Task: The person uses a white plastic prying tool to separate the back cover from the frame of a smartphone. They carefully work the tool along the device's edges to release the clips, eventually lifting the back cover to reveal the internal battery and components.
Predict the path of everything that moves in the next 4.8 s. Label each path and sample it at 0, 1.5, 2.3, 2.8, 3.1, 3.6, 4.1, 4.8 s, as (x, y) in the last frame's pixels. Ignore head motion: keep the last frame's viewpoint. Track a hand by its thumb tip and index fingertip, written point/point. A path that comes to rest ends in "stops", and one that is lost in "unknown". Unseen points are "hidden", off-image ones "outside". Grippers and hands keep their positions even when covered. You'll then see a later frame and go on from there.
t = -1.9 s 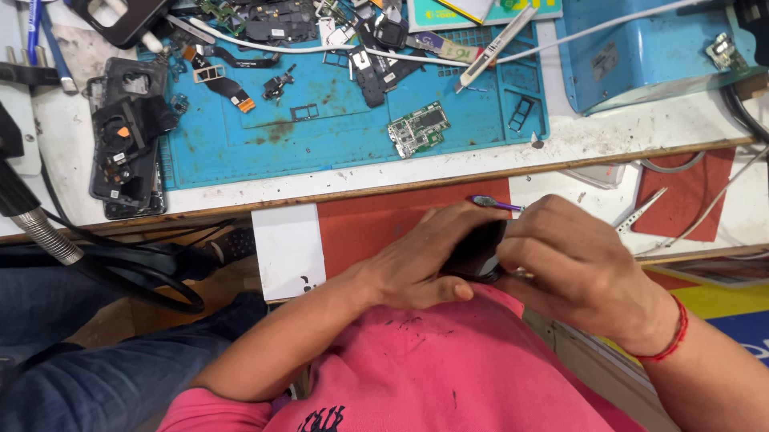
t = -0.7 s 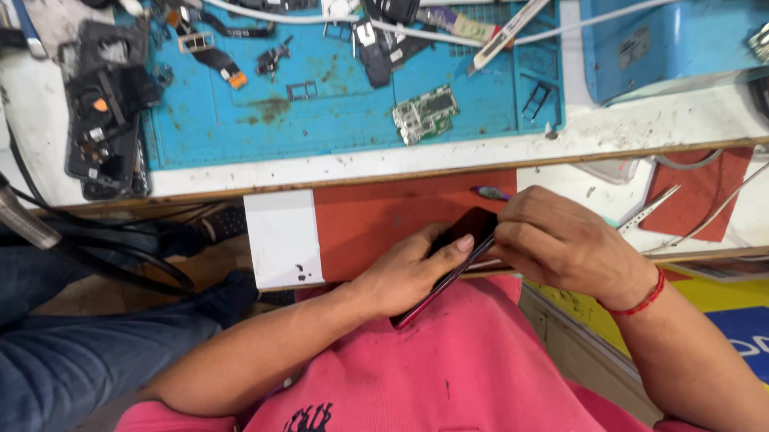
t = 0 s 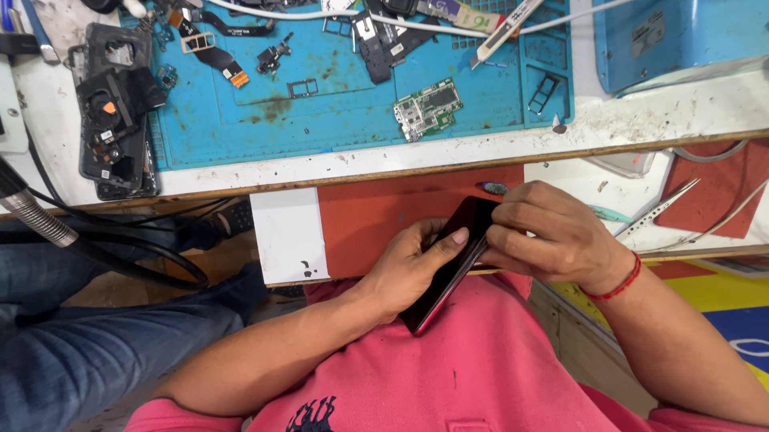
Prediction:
red and black smartphone: (451, 264) (460, 211) (454, 220) (472, 232) (480, 233) (484, 235) (483, 231) (434, 188)
left hand: (464, 232)/(468, 235) (474, 235)/(444, 164) (471, 256)/(436, 142) (489, 269)/(475, 168) (503, 266)/(482, 164) (506, 267)/(493, 170) (506, 275)/(494, 172) (457, 212)/(413, 121)
right hand: (481, 257)/(495, 235) (495, 235)/(490, 206) (474, 260)/(478, 218) (503, 240)/(496, 192) (515, 243)/(496, 191) (514, 250)/(500, 195) (503, 242)/(540, 207) (476, 232)/(460, 201)

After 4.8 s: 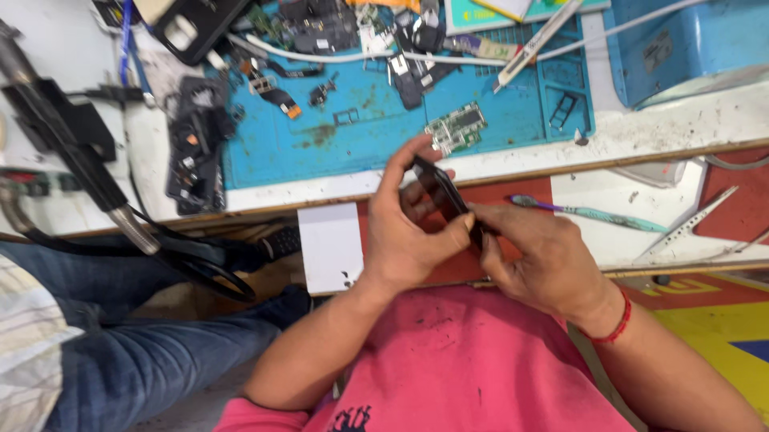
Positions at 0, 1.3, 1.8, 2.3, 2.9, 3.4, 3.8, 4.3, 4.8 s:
red and black smartphone: (448, 202) (445, 204) (441, 214) (458, 244) (478, 255) (474, 246) (468, 247) (443, 239) (486, 258)
left hand: (470, 223)/(428, 142) (459, 218)/(418, 136) (454, 223)/(398, 142) (483, 286)/(435, 186) (505, 294)/(450, 195) (518, 292)/(456, 197) (494, 283)/(447, 191) (399, 214)/(421, 166) (490, 270)/(453, 201)
right hand: (489, 242)/(472, 213) (489, 259)/(473, 213) (495, 257)/(472, 214) (497, 280)/(484, 232) (511, 298)/(491, 240) (497, 286)/(512, 268) (491, 282)/(508, 241) (477, 286)/(476, 252) (470, 265)/(479, 229)

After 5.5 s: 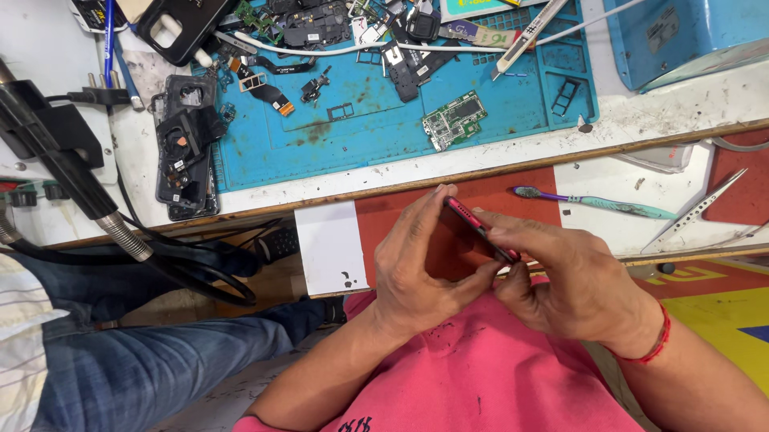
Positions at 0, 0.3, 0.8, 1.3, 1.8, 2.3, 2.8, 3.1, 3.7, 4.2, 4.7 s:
red and black smartphone: (477, 235) (469, 234) (429, 222) (429, 218) (432, 231) (434, 229) (438, 229) (444, 227) (463, 225) (466, 247) (435, 238)
left hand: (494, 259)/(443, 185) (494, 267)/(435, 188) (434, 241)/(386, 167) (455, 251)/(387, 171) (473, 265)/(409, 183) (470, 267)/(416, 186) (470, 270)/(426, 183) (468, 278)/(426, 184) (461, 279)/(417, 181) (465, 278)/(439, 188) (461, 268)/(407, 186)
right hand: (503, 262)/(499, 223) (486, 267)/(500, 242) (482, 270)/(451, 217) (467, 281)/(463, 224) (467, 275)/(449, 215) (461, 276)/(439, 211) (459, 289)/(442, 204) (466, 284)/(433, 223) (458, 297)/(431, 244) (505, 276)/(492, 234) (765, 199)/outside

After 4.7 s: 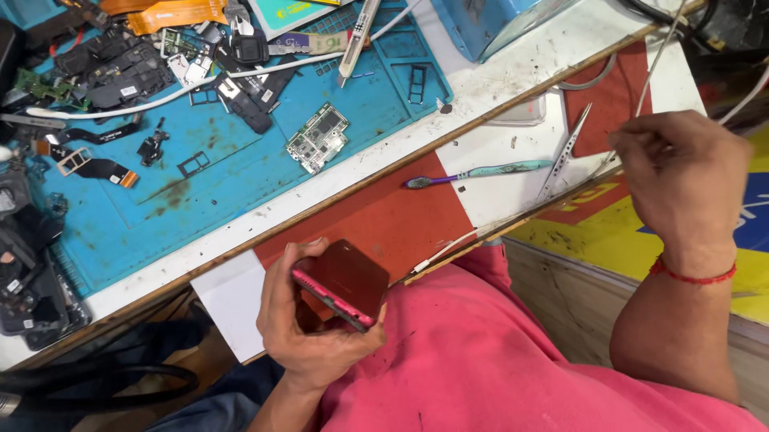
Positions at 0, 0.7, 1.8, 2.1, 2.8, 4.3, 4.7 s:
red and black smartphone: (342, 283) (360, 296) (392, 321) (393, 301) (410, 293) (429, 255) (435, 256)
left hand: (382, 301)/(291, 244) (387, 307)/(307, 258) (381, 386)/(385, 280) (366, 375)/(400, 267) (395, 327)/(398, 234) (430, 266)/(409, 235) (441, 263)/(421, 231)
right hand: (621, 144)/(635, 144) (510, 255)/(506, 229) (433, 311)/(429, 290) (429, 290)/(423, 277) (453, 297)/(432, 283) (439, 254)/(443, 242) (436, 257)/(448, 243)

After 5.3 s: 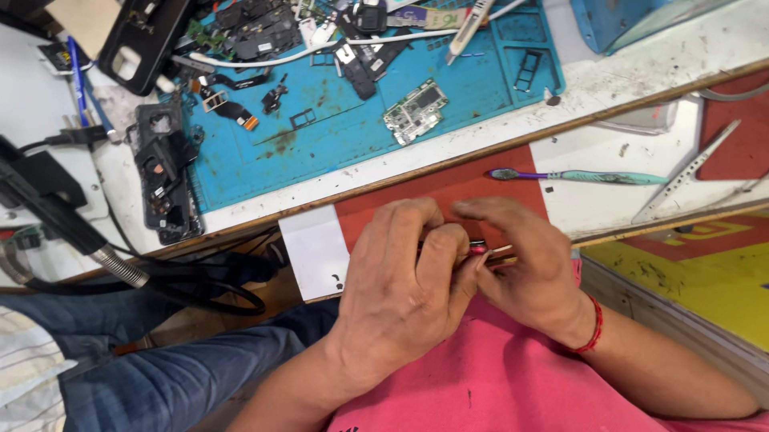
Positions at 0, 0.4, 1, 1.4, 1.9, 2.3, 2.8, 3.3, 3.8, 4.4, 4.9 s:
red and black smartphone: (472, 247) (417, 264) (394, 263) (414, 262) (434, 266) (433, 276) (412, 240) (425, 239) (430, 248) (369, 233) (385, 225)
left hand: (478, 263)/(460, 239) (446, 301)/(414, 263) (413, 318)/(394, 289) (423, 315)/(390, 221) (448, 313)/(406, 219) (431, 326)/(423, 243) (380, 256)/(384, 226) (449, 257)/(417, 240) (452, 260)/(420, 249) (377, 234)/(324, 206) (380, 220)/(331, 201)
right hand: (467, 251)/(470, 208) (431, 281)/(428, 237) (428, 308)/(408, 217) (428, 290)/(410, 204) (455, 343)/(445, 242) (471, 268)/(462, 227) (457, 258)/(466, 222) (455, 259)/(465, 231) (461, 268)/(439, 222) (455, 239)/(413, 199) (459, 251)/(419, 225)

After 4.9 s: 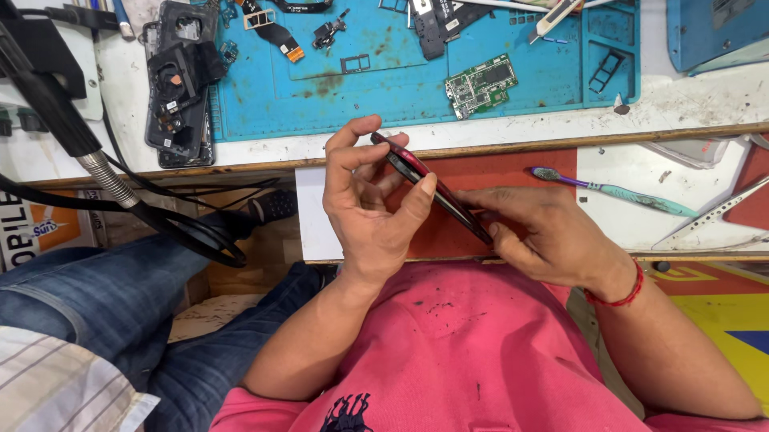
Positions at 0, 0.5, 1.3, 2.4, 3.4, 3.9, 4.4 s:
red and black smartphone: (433, 188) (444, 192) (459, 192) (447, 184) (450, 183) (454, 212) (446, 218)
left hand: (433, 181)/(387, 150) (470, 204)/(426, 175) (486, 206)/(448, 169) (454, 174)/(406, 160) (461, 179)/(415, 158) (492, 229)/(454, 193) (444, 214)/(416, 172)
right hand: (501, 229)/(464, 196) (489, 235)/(473, 187) (475, 243)/(483, 190) (501, 239)/(482, 209) (502, 236)/(486, 209) (473, 261)/(478, 207) (481, 254)/(483, 207)

